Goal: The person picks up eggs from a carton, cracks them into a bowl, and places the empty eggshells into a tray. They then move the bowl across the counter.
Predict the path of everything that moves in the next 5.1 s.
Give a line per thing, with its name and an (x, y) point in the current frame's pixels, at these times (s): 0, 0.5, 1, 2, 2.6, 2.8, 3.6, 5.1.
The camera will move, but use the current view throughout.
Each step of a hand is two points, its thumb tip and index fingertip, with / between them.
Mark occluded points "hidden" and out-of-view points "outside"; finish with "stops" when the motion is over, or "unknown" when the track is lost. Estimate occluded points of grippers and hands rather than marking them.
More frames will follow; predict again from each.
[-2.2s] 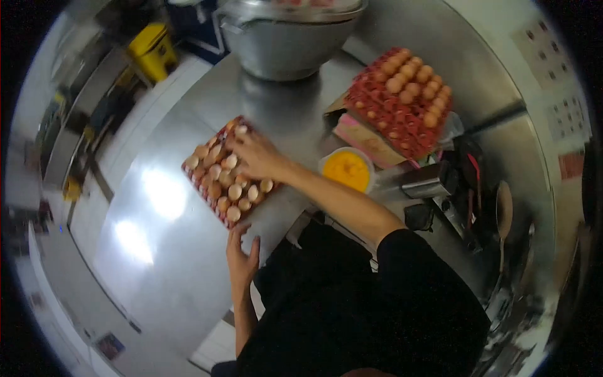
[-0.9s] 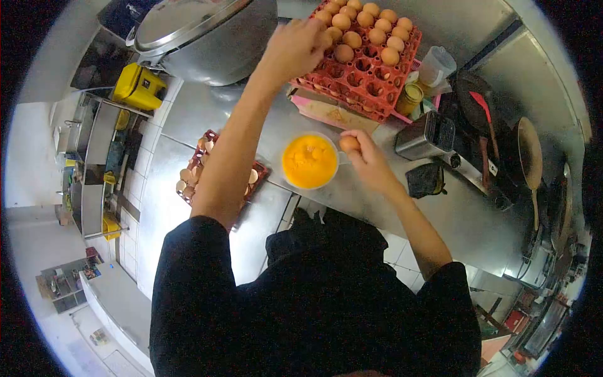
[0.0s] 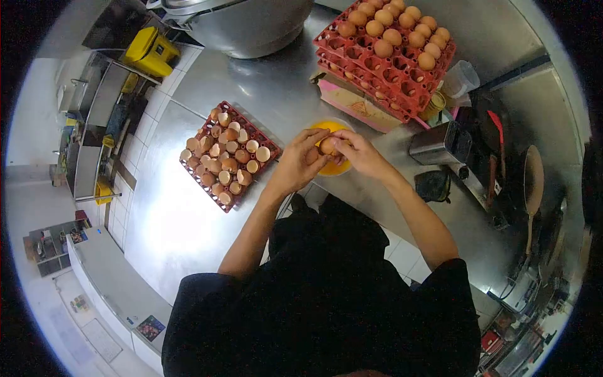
brown egg: (329, 145) (331, 144) (325, 140) (222, 139) hidden hidden hidden hidden
brown egg: (311, 156) (316, 157) (282, 171) (228, 195) (369, 142) (360, 148) (333, 146) (210, 164)
left hand: (327, 156)/(329, 133) (328, 155)/(326, 133) (316, 156)/(320, 134) (218, 192)/(219, 177) (314, 160)/(311, 139) (320, 159)/(317, 140) (328, 157)/(326, 137) (218, 168)/(207, 157)
right hand: (331, 147)/(327, 140) (331, 153)/(329, 138) (345, 151)/(333, 131) (230, 160)/(222, 138) (358, 151)/(362, 131) (356, 156)/(358, 136) (332, 157)/(330, 137) (218, 165)/(205, 150)

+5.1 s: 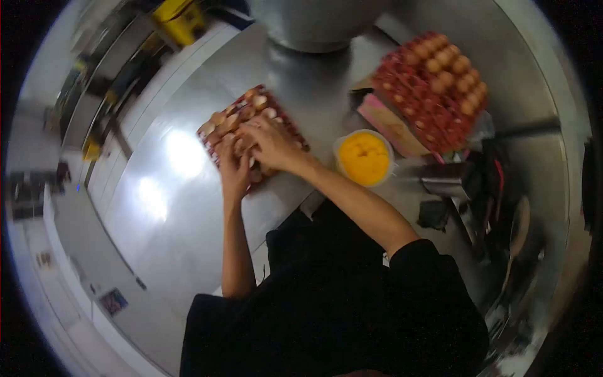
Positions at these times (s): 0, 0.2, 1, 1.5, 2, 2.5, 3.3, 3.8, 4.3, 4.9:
brown egg: (438, 85) (438, 85) (418, 133) (402, 165) (396, 165) (376, 150) (374, 153) (372, 152) (369, 148) (359, 145)
brown egg: (411, 58) (411, 58) (413, 57) (390, 82) (354, 154) (358, 153) (358, 160) (357, 160) (346, 159) (332, 157)
left hand: (248, 151)/(238, 136) (260, 143)/(250, 128) (417, 62)/(405, 54) (385, 75)/(392, 72) (369, 154)/(369, 145) (375, 159)/(376, 142) (373, 163)/(371, 147) (372, 160)/(371, 145) (364, 157)/(372, 141) (349, 156)/(344, 141)
right hand: (254, 148)/(244, 128) (362, 108)/(361, 87) (442, 85)/(439, 77) (397, 172)/(404, 155) (391, 171)/(398, 153) (378, 157)/(372, 147) (374, 159)/(369, 151) (372, 157)/(368, 149) (383, 161)/(377, 141) (353, 158)/(351, 133)

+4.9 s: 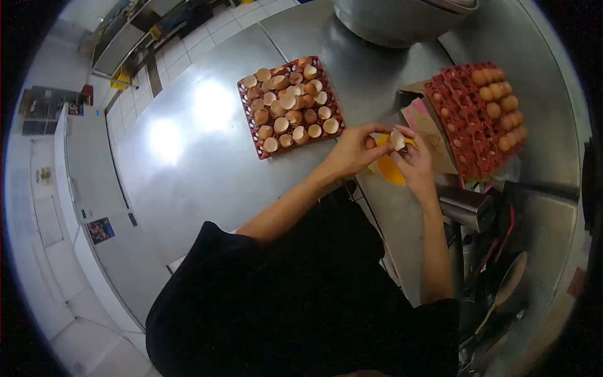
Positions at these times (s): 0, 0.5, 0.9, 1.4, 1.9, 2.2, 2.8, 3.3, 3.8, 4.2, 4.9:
brown egg: (399, 140) (302, 73) hidden hidden hidden hidden hidden hidden hidden hidden hidden
brown egg: (370, 143) (271, 140) (347, 146) (423, 176) (413, 166) (408, 159) (408, 153) (408, 153) (410, 152) (410, 154) (405, 148)
left hand: (388, 147)/(386, 132) (265, 127)/(273, 116) (326, 133)/(332, 117) (363, 156)/(376, 125) (404, 172)/(420, 155) (403, 166)/(413, 151) (403, 161)/(413, 148) (404, 162)/(415, 147) (407, 165)/(417, 147) (406, 159)/(416, 145) (399, 155)/(398, 135)
right hand: (390, 151)/(395, 127) (294, 82)/(298, 66) (336, 151)/(343, 135) (420, 180)/(433, 167) (409, 167)/(414, 154) (405, 164)/(404, 154) (405, 161)/(406, 153) (406, 160)/(406, 151) (409, 156)/(408, 149) (412, 163)/(412, 150) (398, 158)/(411, 136)

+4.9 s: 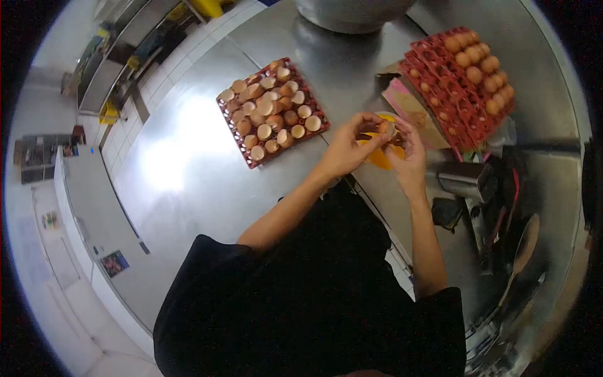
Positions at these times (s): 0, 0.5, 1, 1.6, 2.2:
brown egg: (387, 131) (254, 124) hidden hidden hidden
left hand: (382, 140)/(378, 119) (253, 142)/(249, 127) (279, 142)/(275, 123) (332, 183)/(336, 167) (322, 259)/(319, 246)
right hand: (382, 143)/(391, 118) (261, 142)/(260, 122) (398, 219)/(407, 211) (429, 283)/(435, 280) (434, 308)/(439, 305)

